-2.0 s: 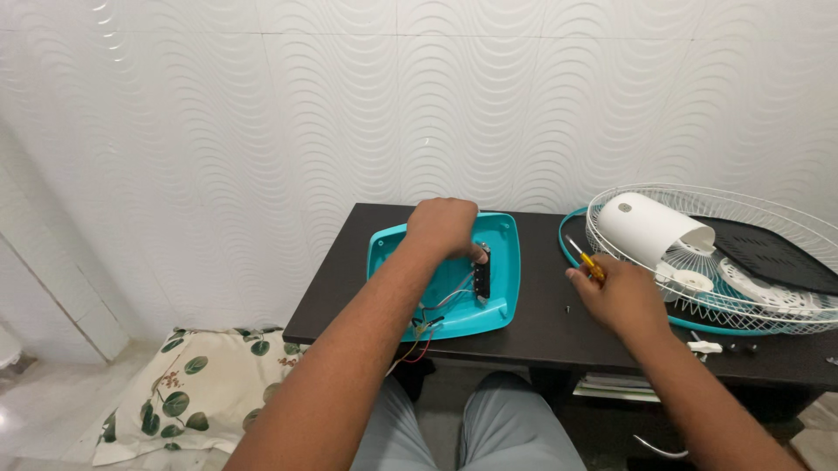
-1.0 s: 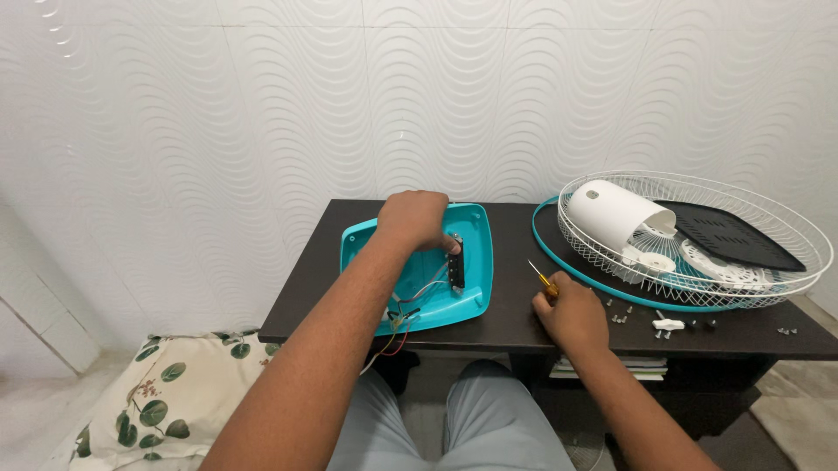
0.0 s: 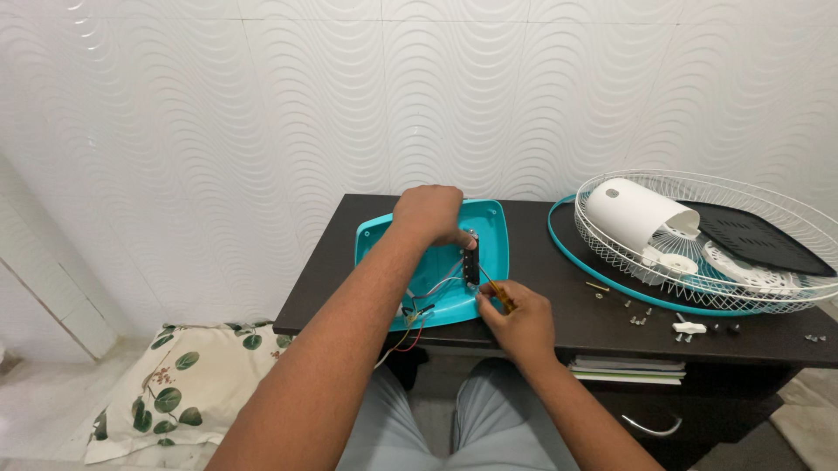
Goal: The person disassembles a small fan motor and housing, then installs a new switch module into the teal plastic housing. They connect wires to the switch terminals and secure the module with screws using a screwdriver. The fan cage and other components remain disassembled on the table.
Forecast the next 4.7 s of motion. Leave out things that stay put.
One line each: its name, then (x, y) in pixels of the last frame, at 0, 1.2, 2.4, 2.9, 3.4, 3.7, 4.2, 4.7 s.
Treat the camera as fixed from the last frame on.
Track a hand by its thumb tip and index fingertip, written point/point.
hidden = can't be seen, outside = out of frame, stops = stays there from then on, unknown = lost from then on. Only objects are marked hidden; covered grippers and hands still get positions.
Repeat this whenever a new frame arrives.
yellow-handled screwdriver: (498, 292) (477, 284) (475, 277) (486, 290) (475, 286) (476, 284) (469, 286) (489, 284)

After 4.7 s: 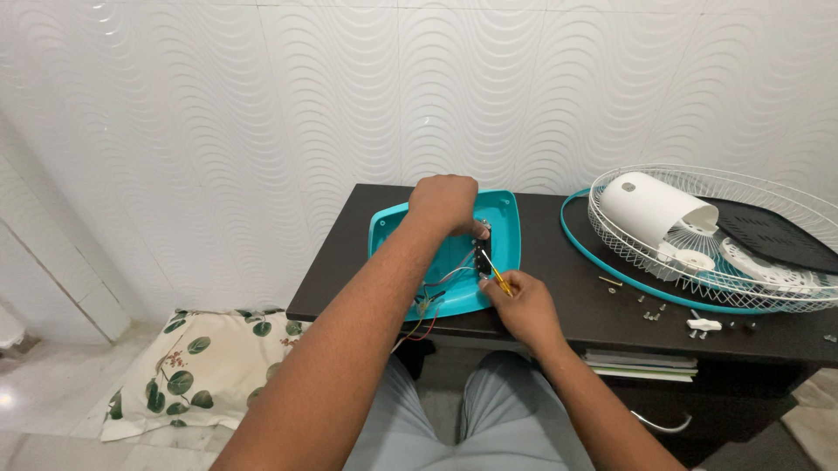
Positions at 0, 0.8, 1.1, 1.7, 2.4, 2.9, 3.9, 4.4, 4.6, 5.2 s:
yellow-handled screwdriver: (500, 279) (516, 302) (516, 300) (505, 291) (506, 289) (504, 290) (505, 292) (508, 296) (504, 289) (502, 290)
right hand: (486, 282)/(491, 292) (513, 310)/(513, 293) (511, 306)/(513, 291) (507, 293)/(501, 302) (513, 287)/(514, 300) (504, 294)/(511, 292) (500, 296)/(510, 297) (509, 308)/(519, 291) (502, 296)/(513, 294) (503, 298)/(511, 292)

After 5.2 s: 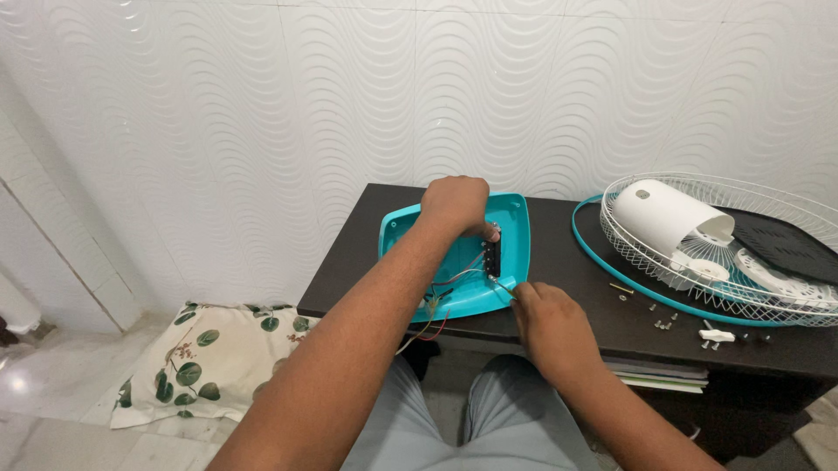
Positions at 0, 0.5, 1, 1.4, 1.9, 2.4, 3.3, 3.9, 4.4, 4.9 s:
yellow-handled screwdriver: (512, 294) (515, 295) (516, 301) (508, 302) (506, 296) (507, 295) (503, 294) (499, 292) (503, 292) (529, 282)
right hand: (512, 303)/(521, 297) (520, 306)/(522, 291) (516, 310)/(523, 299) (512, 294)/(510, 302) (514, 302)/(515, 305) (517, 316)/(513, 296) (506, 305)/(507, 293) (518, 319)/(511, 298) (507, 291)/(511, 307) (542, 287)/(527, 287)

